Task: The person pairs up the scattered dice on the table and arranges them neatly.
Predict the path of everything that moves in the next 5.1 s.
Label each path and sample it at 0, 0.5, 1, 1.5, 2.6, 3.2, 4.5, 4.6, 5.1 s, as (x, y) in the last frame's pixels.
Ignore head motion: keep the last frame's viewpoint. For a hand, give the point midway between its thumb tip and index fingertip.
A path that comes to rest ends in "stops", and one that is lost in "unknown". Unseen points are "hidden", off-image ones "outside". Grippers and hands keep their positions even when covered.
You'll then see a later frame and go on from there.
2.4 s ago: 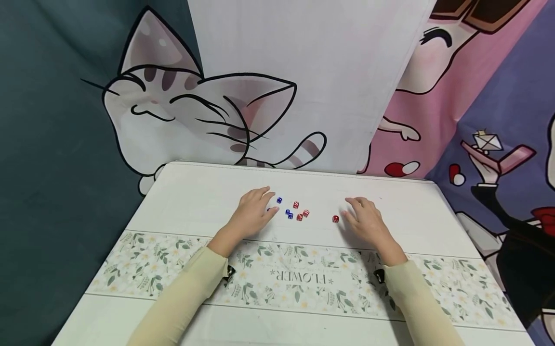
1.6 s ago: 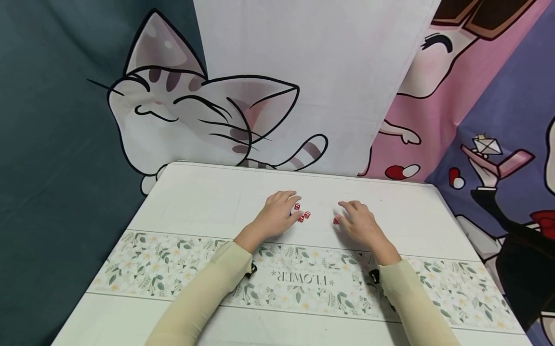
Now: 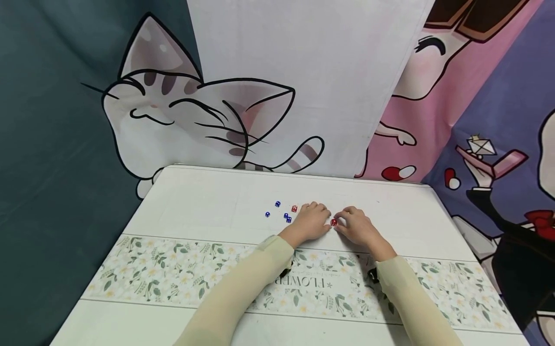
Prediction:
red die: (334, 222) (334, 222) (333, 225) (330, 229) (315, 243) (306, 251) (292, 263) (291, 263) (289, 267)
left hand: (331, 221) (332, 224) (331, 226) (328, 232) (312, 245) (303, 253) (289, 266) stops
right hand: (335, 223) (336, 225) (333, 228) (331, 233) (315, 246) (306, 253) (292, 267) stops

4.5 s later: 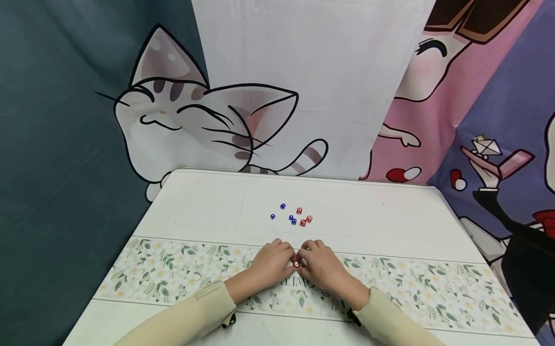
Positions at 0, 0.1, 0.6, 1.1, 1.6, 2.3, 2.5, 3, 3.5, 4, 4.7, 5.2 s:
red die: (309, 219) (309, 219) (309, 219) (309, 219) (309, 219) (309, 219) (309, 219) (309, 219) (311, 220) (312, 225) (313, 235) (313, 242)
right hand: (297, 268) (296, 269) (295, 270) (301, 262) (309, 239) (309, 222) (309, 221) (308, 220) (309, 222) (310, 228) (311, 239) (311, 245)

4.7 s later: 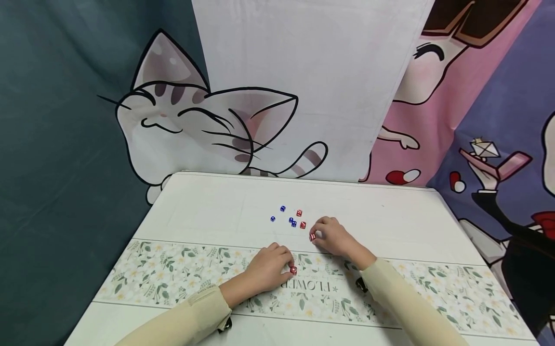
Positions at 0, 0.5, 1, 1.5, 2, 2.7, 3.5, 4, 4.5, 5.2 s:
red die: (313, 236) (313, 243) (313, 249) (313, 254) (311, 260) (308, 267) (305, 272) stops
right hand: (311, 241) (311, 247) (311, 253) (311, 257) (310, 264) (307, 271) (304, 276) (300, 278) (301, 278) (304, 259)

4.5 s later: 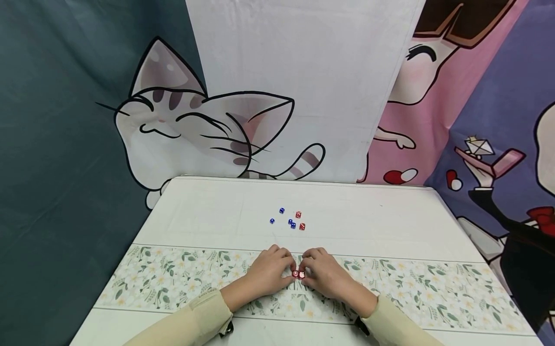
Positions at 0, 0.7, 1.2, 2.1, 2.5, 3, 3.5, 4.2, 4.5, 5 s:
red die: (303, 227) (303, 227) (303, 227) (303, 227) (303, 227) (302, 228) (302, 235) (303, 247) (304, 251) (302, 257)
right hand: (301, 279) (304, 260) (305, 242) (304, 229) (303, 229) (303, 230) (303, 238) (303, 249) (303, 253) (303, 260)

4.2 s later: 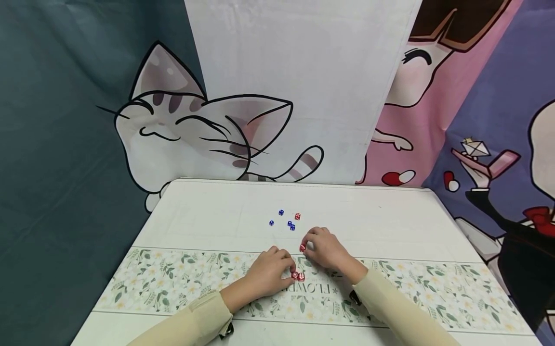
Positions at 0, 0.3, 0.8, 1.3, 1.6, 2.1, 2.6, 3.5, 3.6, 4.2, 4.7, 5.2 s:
red die: (303, 248) (303, 252) (301, 258) (301, 262) stops
red die: (297, 216) (297, 216) (297, 216) (297, 216) (297, 216) (297, 216) (297, 216) (299, 217) (300, 219) (302, 229) (297, 239) (294, 251)
left hand: (294, 279) (294, 279) (294, 279) (293, 279) (290, 275) (291, 235) (296, 214) (297, 218) (299, 220) (299, 231) (295, 241) (292, 251)
right hand: (302, 251) (302, 254) (302, 261) (302, 266) stops

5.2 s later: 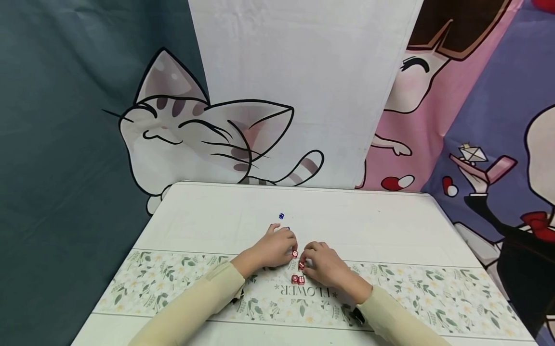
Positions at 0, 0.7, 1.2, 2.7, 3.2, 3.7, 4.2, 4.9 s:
red die: (295, 254) (288, 261) (293, 265) stops
blue die: (294, 232) (294, 232) (294, 232) (294, 232) (294, 244) (299, 248) (300, 254) (297, 255)
left hand: (292, 254) (287, 264) (292, 268) (285, 246) (285, 245) (288, 249) (291, 255) (293, 257)

